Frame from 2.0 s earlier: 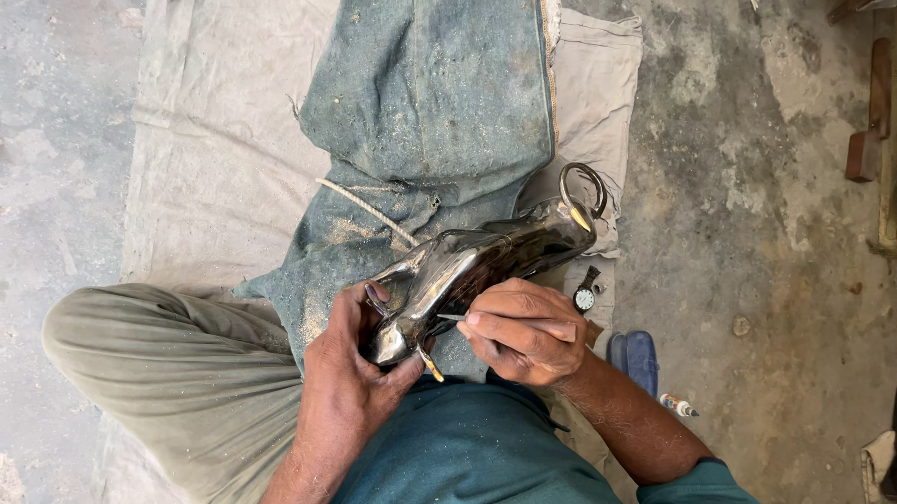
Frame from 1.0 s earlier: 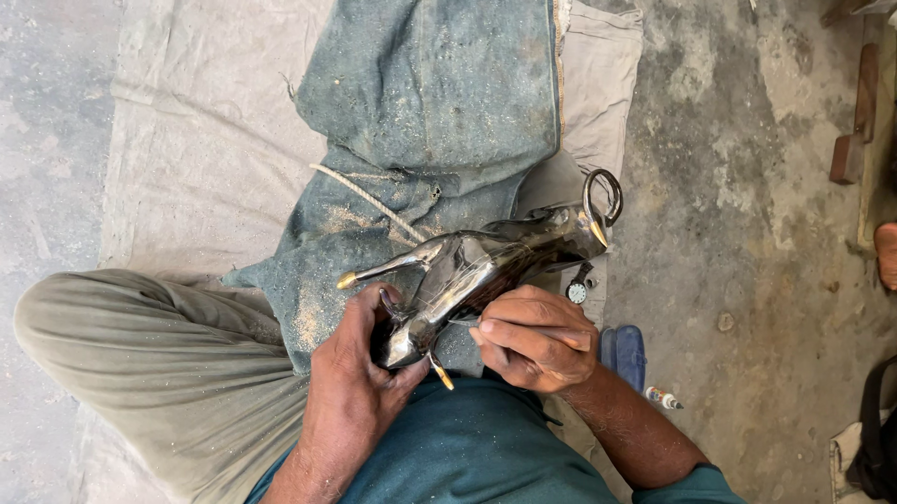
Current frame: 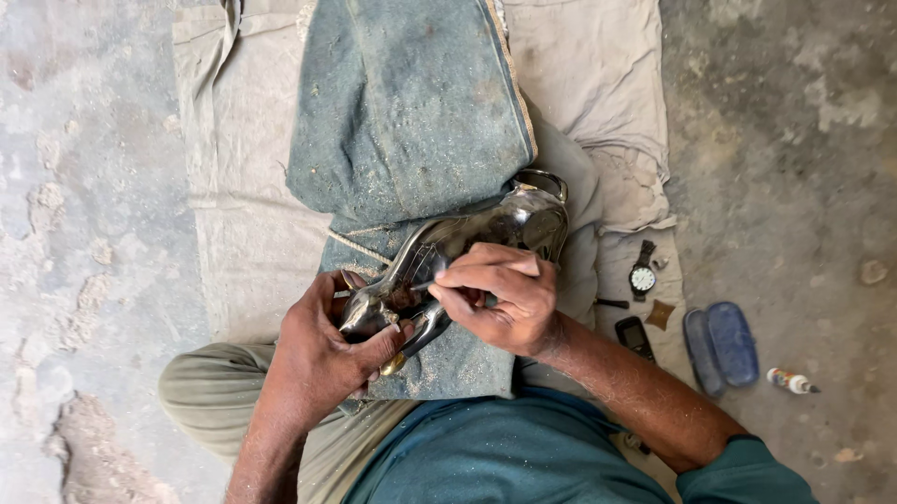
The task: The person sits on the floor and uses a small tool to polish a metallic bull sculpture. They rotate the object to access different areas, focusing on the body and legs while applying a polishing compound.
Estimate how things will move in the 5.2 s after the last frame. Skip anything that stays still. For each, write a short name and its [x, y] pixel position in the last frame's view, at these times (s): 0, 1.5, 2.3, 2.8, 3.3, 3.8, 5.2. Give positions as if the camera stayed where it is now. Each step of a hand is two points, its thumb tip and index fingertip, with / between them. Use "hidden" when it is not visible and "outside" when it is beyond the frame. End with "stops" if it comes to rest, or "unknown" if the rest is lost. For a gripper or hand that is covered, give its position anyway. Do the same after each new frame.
shiny metal bull sculpture: [446, 249] [449, 251] [448, 248] [451, 247] [454, 251] [470, 255] [405, 243]
small thin metal polishing tool: [469, 277] [470, 285] [469, 276] [475, 281] [495, 287] [596, 219] hidden
left hand: [402, 329]/[372, 292] [397, 334]/[367, 290] [394, 335]/[365, 293] [397, 333]/[367, 291] [401, 332]/[368, 290] [410, 336]/[374, 294] [410, 363]/[384, 344]
right hand: [439, 286]/[444, 275] [431, 296]/[438, 288] [435, 284]/[442, 273] [438, 290]/[444, 283] [484, 287]/[487, 285] [585, 213]/[575, 193] outside/[597, 459]

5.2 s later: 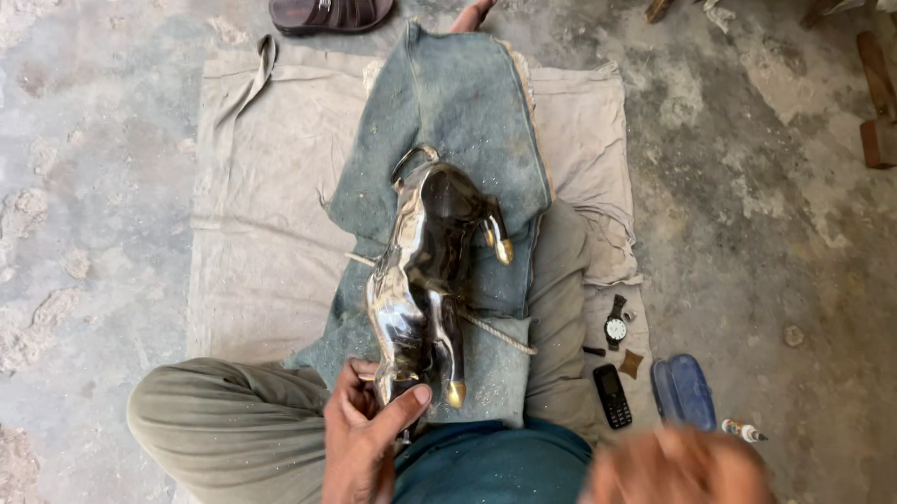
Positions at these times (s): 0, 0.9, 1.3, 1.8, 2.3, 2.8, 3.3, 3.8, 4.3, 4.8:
small thin metal polishing tool: hidden [495, 266] [499, 270] [499, 269] [502, 287] [501, 293] [498, 290] [497, 291] [505, 313] [518, 344]
left hand: [419, 388]/[390, 371] [426, 397]/[422, 385] [429, 407]/[422, 385] [433, 412]/[426, 391] [439, 409]/[433, 389] [441, 405]/[435, 389] [435, 409]/[428, 390] [437, 411]/[429, 393] [434, 408]/[426, 392] [434, 403]/[428, 391]
right hand: outside/[634, 445] [469, 271]/[475, 254] [469, 271]/[478, 257] [468, 269]/[475, 257] [467, 286]/[473, 275] [474, 296]/[478, 284] [466, 294]/[469, 280] [469, 300]/[471, 289] [472, 322]/[484, 311] [481, 355]/[491, 345]

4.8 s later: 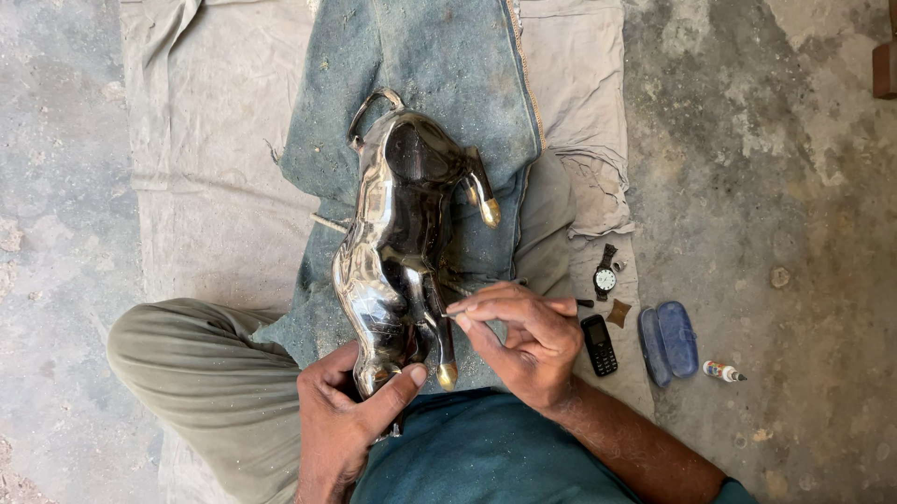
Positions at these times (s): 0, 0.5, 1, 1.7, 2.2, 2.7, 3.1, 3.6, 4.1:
shiny metal bull sculpture: [395, 239] [392, 243] [404, 242] [403, 243] [405, 242] [399, 241] [403, 239] [408, 233] [408, 215]
small thin metal polishing tool: [505, 309] [484, 234] [484, 230] [486, 243] [481, 253] [478, 250] [490, 275] [504, 304] [504, 286]
left hand: [418, 373]/[411, 360] [412, 372]/[406, 357] [425, 370]/[418, 358] [427, 370]/[419, 357] [427, 370]/[420, 358] [423, 373]/[416, 357] [423, 373]/[416, 360] [430, 371]/[422, 364] [417, 344]/[411, 325]
right hand: [465, 322]/[476, 313] [457, 244]/[467, 226] [447, 228]/[455, 215] [445, 241]/[451, 229] [447, 259]/[451, 246] [444, 261]/[445, 250] [451, 285]/[460, 273] [462, 314]/[470, 304] [460, 305]/[469, 295]

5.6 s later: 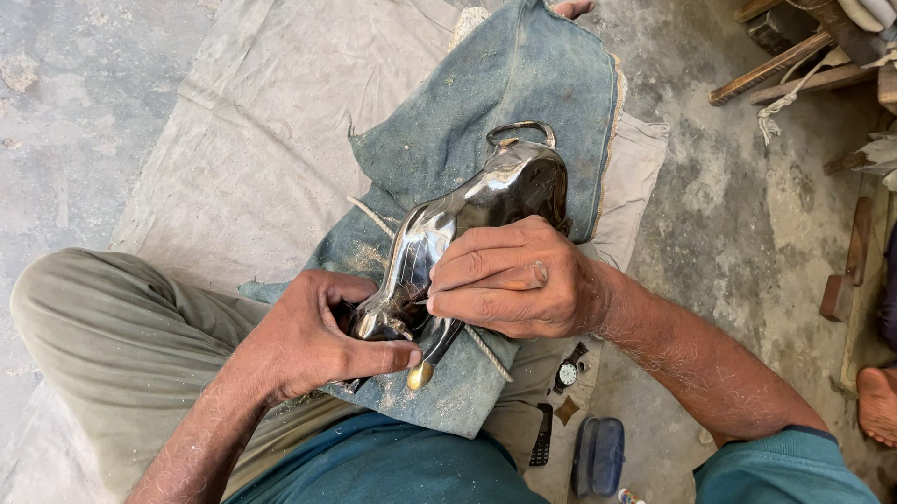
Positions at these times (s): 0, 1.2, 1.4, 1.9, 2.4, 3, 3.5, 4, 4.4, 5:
shiny metal bull sculpture: [455, 227] [473, 235] [472, 234] [470, 234] [470, 234] [463, 233] [460, 233] [463, 233] [465, 237] [471, 236]
small thin metal polishing tool: [479, 287] [520, 325] [517, 320] [522, 321] [530, 344] [481, 269] [485, 275] [505, 278] [526, 324] [517, 319]
left hand: [414, 356]/[390, 344] [422, 343]/[407, 335] [430, 342]/[416, 331] [429, 344]/[412, 336] [427, 346]/[410, 336] [421, 351]/[401, 342] [415, 358]/[397, 346] [419, 355]/[398, 347] [419, 350]/[402, 338] [429, 348]/[413, 332]
right hand: [452, 314]/[437, 306] [470, 321]/[479, 308] [473, 317]/[477, 303] [476, 316]/[478, 309] [480, 342]/[486, 338] [456, 301]/[455, 287] [450, 310]/[438, 298] [471, 317]/[467, 306] [468, 324]/[474, 311] [469, 312]/[469, 299]

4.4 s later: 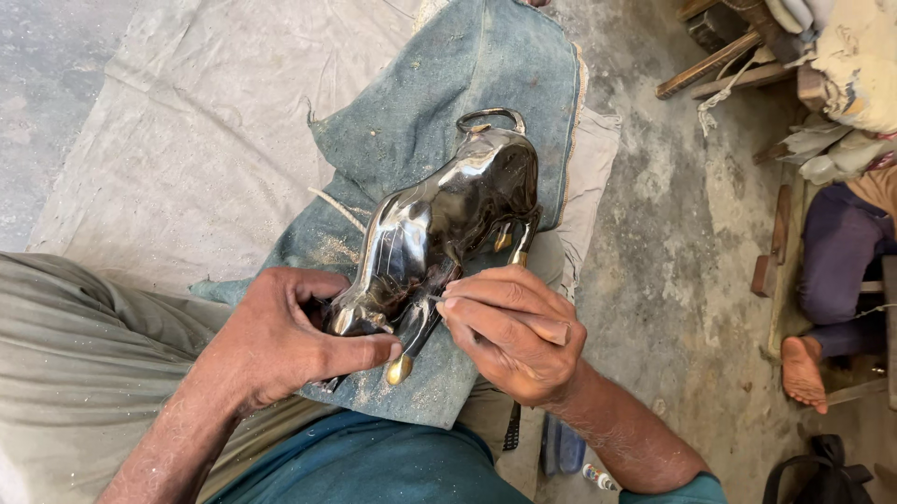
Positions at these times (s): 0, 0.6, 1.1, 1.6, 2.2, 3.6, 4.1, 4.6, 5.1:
shiny metal bull sculpture: [436, 228] [443, 227] [431, 234] [412, 220] [295, 321] [322, 333] [290, 308] [268, 296] [259, 289]
small thin metal polishing tool: [502, 314] [494, 309] [585, 295] [530, 229] [483, 366] [577, 337] [518, 300] [499, 279] [498, 273]
left hand: [393, 345]/[374, 334] [404, 342]/[385, 327] [390, 346]/[375, 327] [353, 332]/[316, 303] [155, 401]/[191, 302] [207, 433]/[205, 358] [168, 401]/[210, 299] [160, 395]/[189, 290] [148, 393]/[175, 294]
right hand: [444, 316]/[451, 303] [444, 304]/[446, 290] [539, 287]/[553, 277] [501, 234]/[526, 217] [460, 373]/[484, 356] [535, 356]/[576, 315] [481, 309]/[503, 295] [461, 285]/[476, 273] [459, 281]/[475, 274]

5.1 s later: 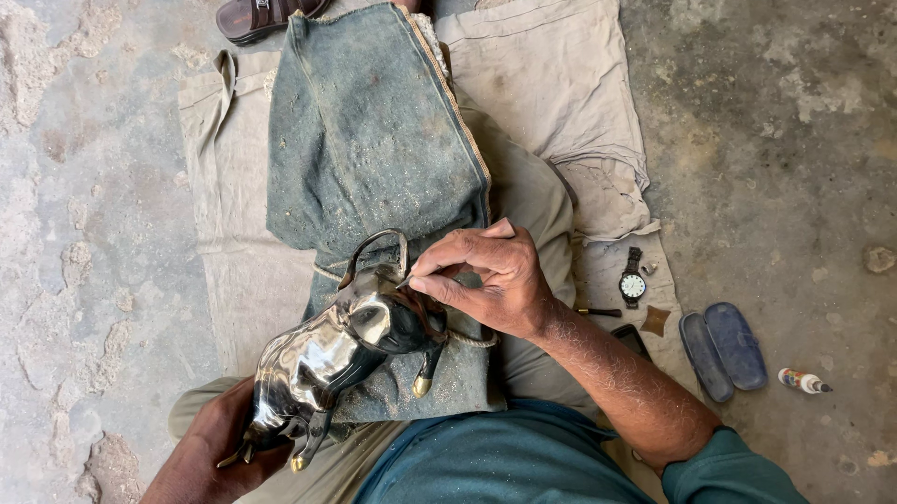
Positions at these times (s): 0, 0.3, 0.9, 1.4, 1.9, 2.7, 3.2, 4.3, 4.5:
shiny metal bull sculpture: [336, 347] [337, 346] [330, 347] [334, 341] [338, 342] [350, 339] [350, 339] [363, 331] [362, 329]
small thin metal polishing tool: [453, 258] [462, 265] [472, 285] [477, 298] [487, 305] [466, 262] [462, 257] [495, 306] [502, 311]
left hand: [293, 449]/[285, 377] [289, 450]/[271, 377] [281, 446]/[270, 377] [280, 445]/[264, 375] [278, 450]/[266, 379] [295, 449]/[281, 376] [297, 447]/[283, 374] [311, 438]/[298, 370] [310, 438]/[300, 370]
right hand: [421, 284]/[426, 273] [427, 286]/[434, 276] [435, 303]/[446, 293] [439, 314]/[451, 307] [453, 324]/[459, 315] [428, 280]/[432, 269] [427, 277]/[431, 268] [457, 320]/[459, 313] [467, 325]/[469, 320]

